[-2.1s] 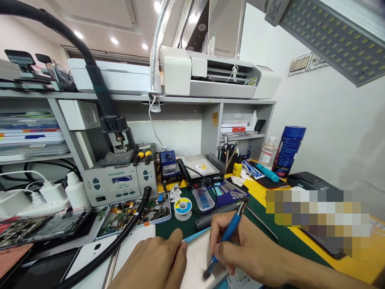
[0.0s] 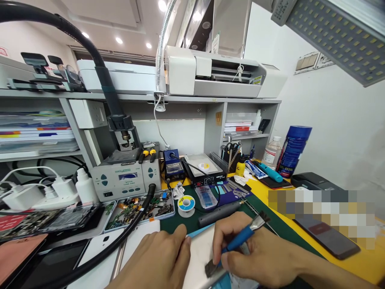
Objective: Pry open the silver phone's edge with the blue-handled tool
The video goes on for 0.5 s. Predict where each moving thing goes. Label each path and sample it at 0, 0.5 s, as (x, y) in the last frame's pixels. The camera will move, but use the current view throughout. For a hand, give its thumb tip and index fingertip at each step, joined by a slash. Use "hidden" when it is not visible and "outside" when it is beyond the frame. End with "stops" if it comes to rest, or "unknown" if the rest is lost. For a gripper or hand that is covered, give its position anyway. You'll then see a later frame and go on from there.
right hand: (226, 265)/(220, 268) (222, 258)/(218, 254)

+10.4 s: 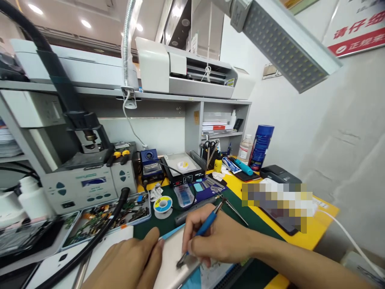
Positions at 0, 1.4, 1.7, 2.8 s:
blue-handled brush tool: (201, 232) (202, 229) (201, 230) (203, 222)
right hand: (192, 251)/(185, 253) (189, 248)/(185, 249) (189, 246)/(185, 247) (192, 237)/(189, 240)

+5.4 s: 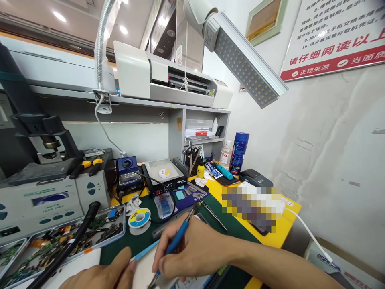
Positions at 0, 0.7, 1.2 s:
right hand: (159, 277)/(150, 274) (164, 271)/(156, 269) (165, 271)/(158, 275)

